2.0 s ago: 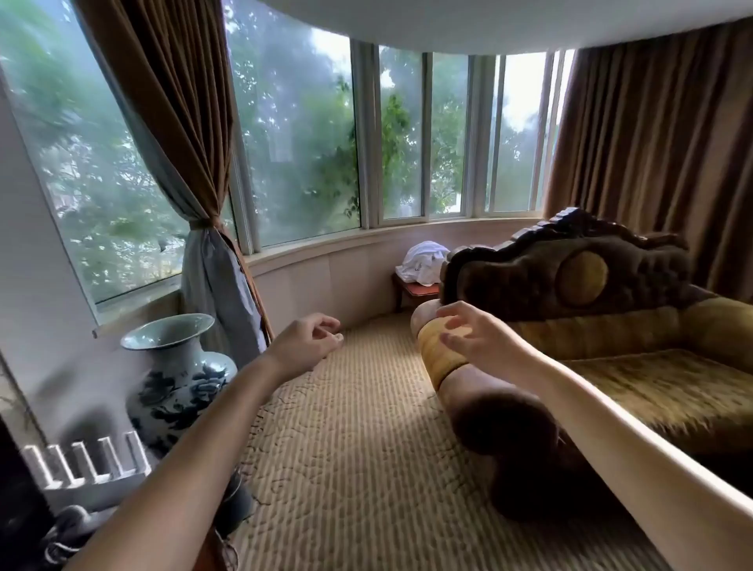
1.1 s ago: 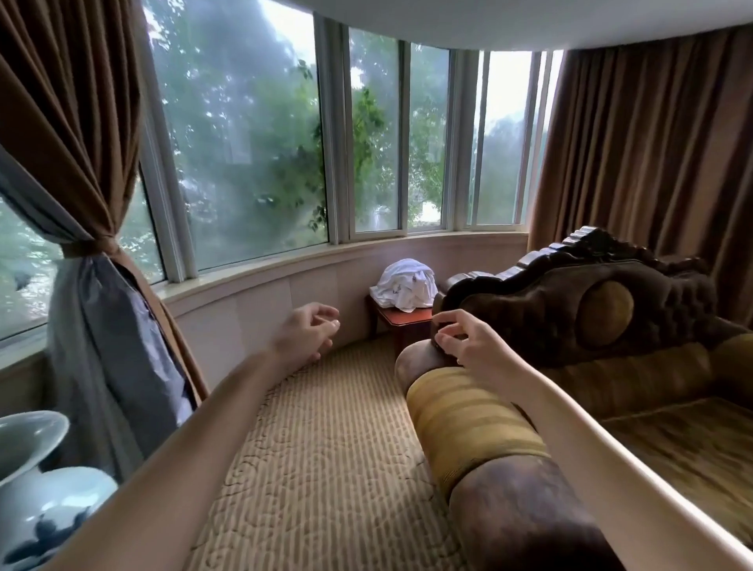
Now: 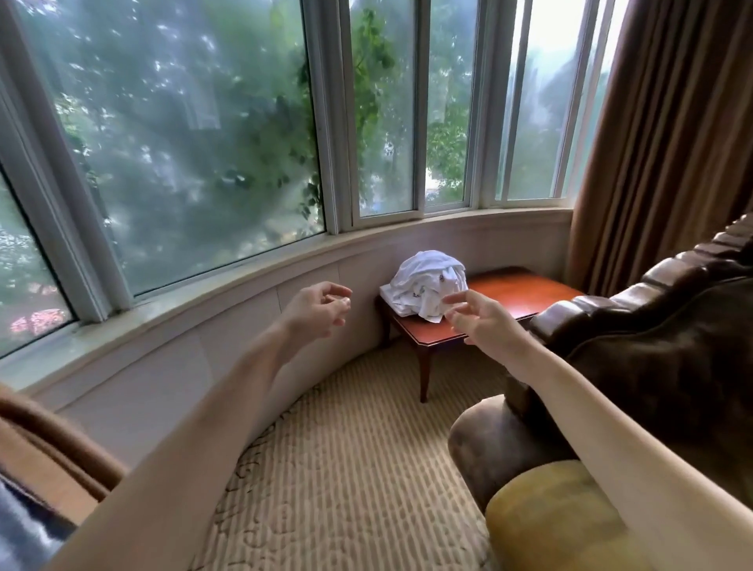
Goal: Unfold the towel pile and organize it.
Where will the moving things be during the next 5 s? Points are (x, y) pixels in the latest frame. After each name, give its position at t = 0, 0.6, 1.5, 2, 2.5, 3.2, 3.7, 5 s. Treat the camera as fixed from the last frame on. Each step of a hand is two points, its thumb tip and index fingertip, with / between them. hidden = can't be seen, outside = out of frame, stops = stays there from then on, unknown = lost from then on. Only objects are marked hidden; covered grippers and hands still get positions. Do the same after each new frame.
left hand: (346, 299)/(352, 296) (340, 258)/(344, 257) (369, 218)/(372, 218) (395, 214)/(397, 213) (438, 207)/(440, 207) (449, 217)/(452, 216) (452, 206)/(453, 206) (429, 267)/(426, 270)
right hand: (447, 312)/(439, 301) (397, 260)/(392, 255) (408, 226)/(406, 224) (422, 220)/(421, 218) (470, 213)/(469, 210) (485, 218)/(484, 216) (486, 208)/(485, 207) (451, 253)/(451, 253)

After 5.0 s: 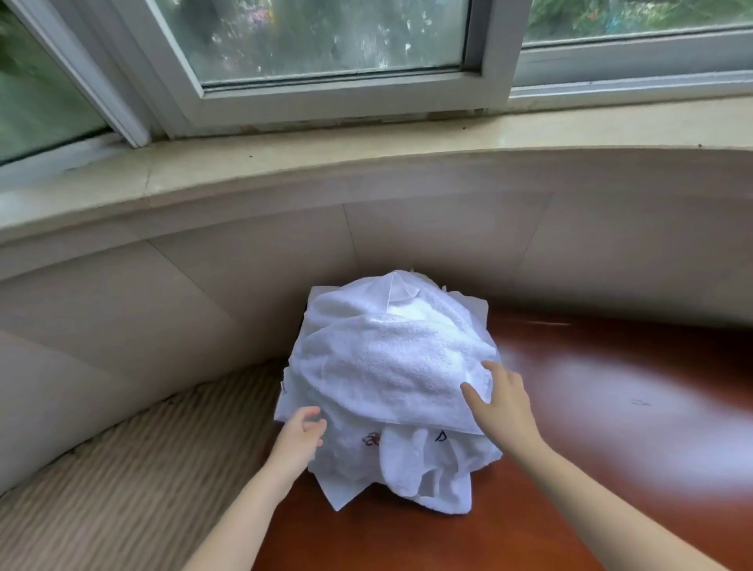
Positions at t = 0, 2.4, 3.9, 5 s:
bundle of white towels: (394, 359) (603, 373) (598, 416) (598, 416)
bunch of crumpled white towels: hidden (435, 337) (406, 351) (440, 341)
left hand: (321, 418)/(321, 406) (576, 346)/(573, 358) (369, 335)/(323, 314) (411, 326)/(414, 331)
right hand: (462, 385)/(480, 361) (734, 362)/(701, 377) (435, 358)/(472, 362) (475, 327)/(483, 321)

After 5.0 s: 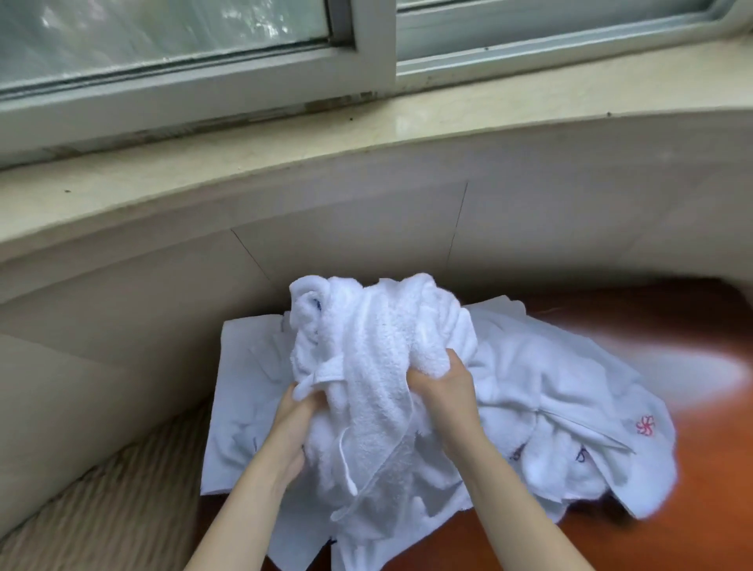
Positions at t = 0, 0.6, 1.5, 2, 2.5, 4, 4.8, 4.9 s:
bunch of crumpled white towels: (374, 377) (587, 395) (559, 389) (567, 396) (567, 396) hidden hidden hidden
white towels with flower logos: hidden (362, 425) (362, 425) (344, 418) (342, 428) (574, 402) (626, 384) (626, 384)
white towel with red flower: (397, 534) (397, 534) (397, 534) (397, 534) (397, 534) (397, 534) (398, 524) (406, 520)
left hand: (331, 377)/(338, 379) (595, 399)/(549, 374) (471, 424)/(460, 409) (316, 412)/(271, 391) (341, 431)/(328, 411) (559, 428)/(570, 426) (439, 514)/(413, 498) (447, 515)/(429, 508)
right hand: (406, 368)/(414, 357) (684, 392)/(681, 362) (573, 407)/(578, 391) (404, 429)/(426, 407) (368, 433)/(390, 417) (674, 443)/(659, 402) (469, 468)/(444, 436) (464, 477)/(449, 444)

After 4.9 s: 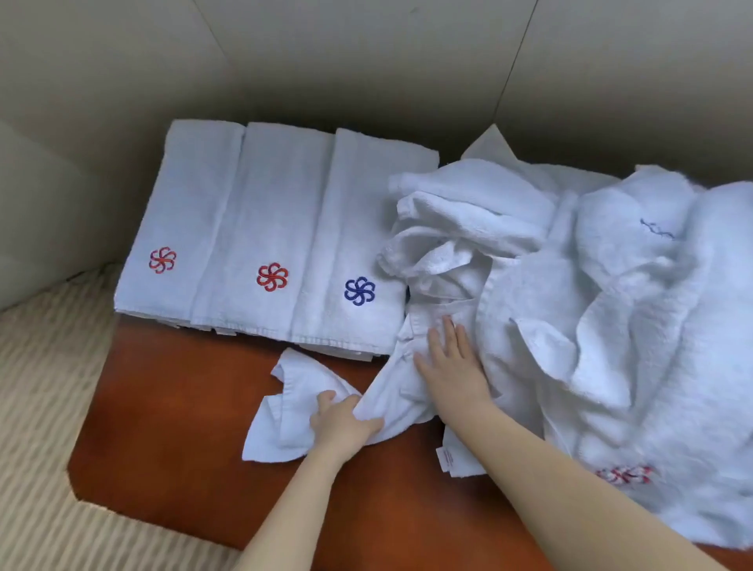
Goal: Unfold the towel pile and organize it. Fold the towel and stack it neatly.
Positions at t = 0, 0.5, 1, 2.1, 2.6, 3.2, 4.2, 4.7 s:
white towels with flower logos: (665, 341) (665, 341) (665, 341) (740, 329) outside stops
white towel with red flower: (341, 406) (438, 429) (484, 452) (530, 496) (473, 500) (410, 481) (623, 261) (554, 245)
left hand: (381, 415)/(366, 402) (490, 456)/(490, 435) (472, 416)/(464, 417) (561, 353)/(548, 352) (501, 470)/(494, 485) (393, 495)/(414, 476) (592, 302)/(606, 303) (410, 345)/(409, 346)
right hand: (415, 381)/(411, 341) (481, 408)/(471, 373) (549, 396)/(531, 348) (743, 384)/outside (495, 509)/(523, 463) (388, 542)/(442, 477) (714, 390)/outside (718, 385)/(702, 323)

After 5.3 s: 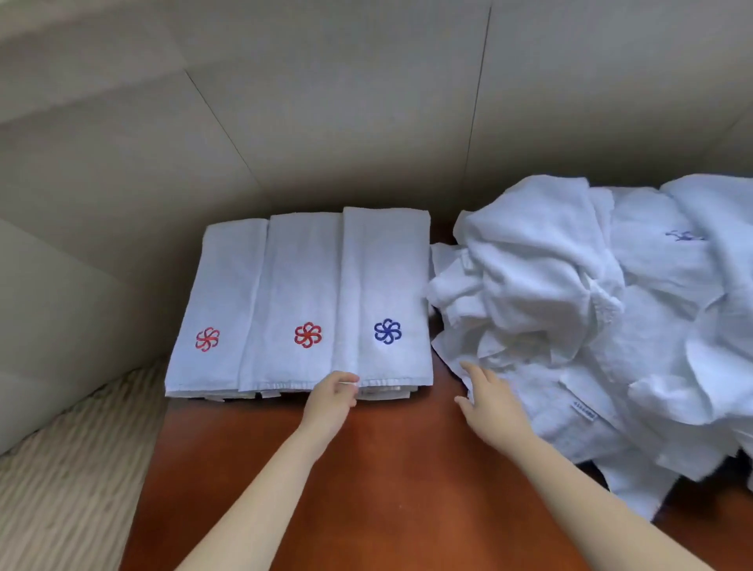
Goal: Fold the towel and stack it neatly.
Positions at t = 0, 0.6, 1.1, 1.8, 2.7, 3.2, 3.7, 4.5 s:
white towel with red flower: (535, 265) (535, 265) (508, 273) (459, 499) (379, 518) (370, 495) (380, 502) (390, 503)
left hand: (349, 387)/(362, 380) (406, 309)/(418, 304) (463, 318)/(464, 267) (427, 534)/(423, 511) unknown
right hand: (456, 395)/(461, 361) (479, 327)/(473, 289) (500, 292)/(496, 306) (425, 555)/(428, 546) (350, 570)/(365, 564) (409, 553)/(396, 504) (374, 549)/(367, 531) (389, 540)/(405, 531)

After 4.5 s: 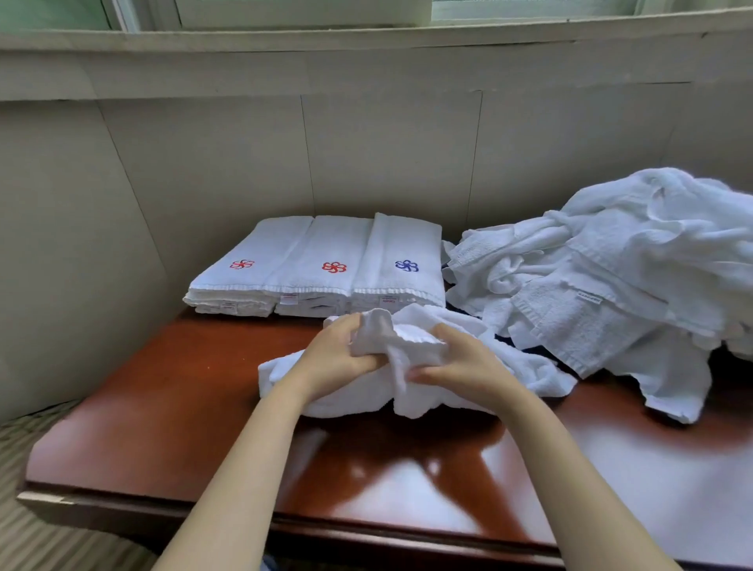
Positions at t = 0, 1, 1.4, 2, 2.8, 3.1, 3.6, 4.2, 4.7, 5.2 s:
white towel with red flower: (406, 359) (382, 212) (392, 245) (446, 70) (401, 447) (425, 434) (406, 466) (364, 445) (355, 445) (341, 444)
left hand: (388, 353)/(379, 346) outside outside/(161, 29) outside (409, 422)/(406, 384) (390, 396)/(383, 375) (364, 386)/(367, 398) (260, 380)/(220, 375) (286, 349)/(273, 332) (244, 355)/(195, 347)
right hand: (405, 372)/(425, 358) (453, 215)/(458, 225) (490, 169)/(530, 175) outside (483, 429)/(460, 398) (546, 393)/(532, 370) (455, 408)/(452, 396) (445, 368)/(429, 354) (423, 385)/(423, 374) (425, 389)/(423, 374)

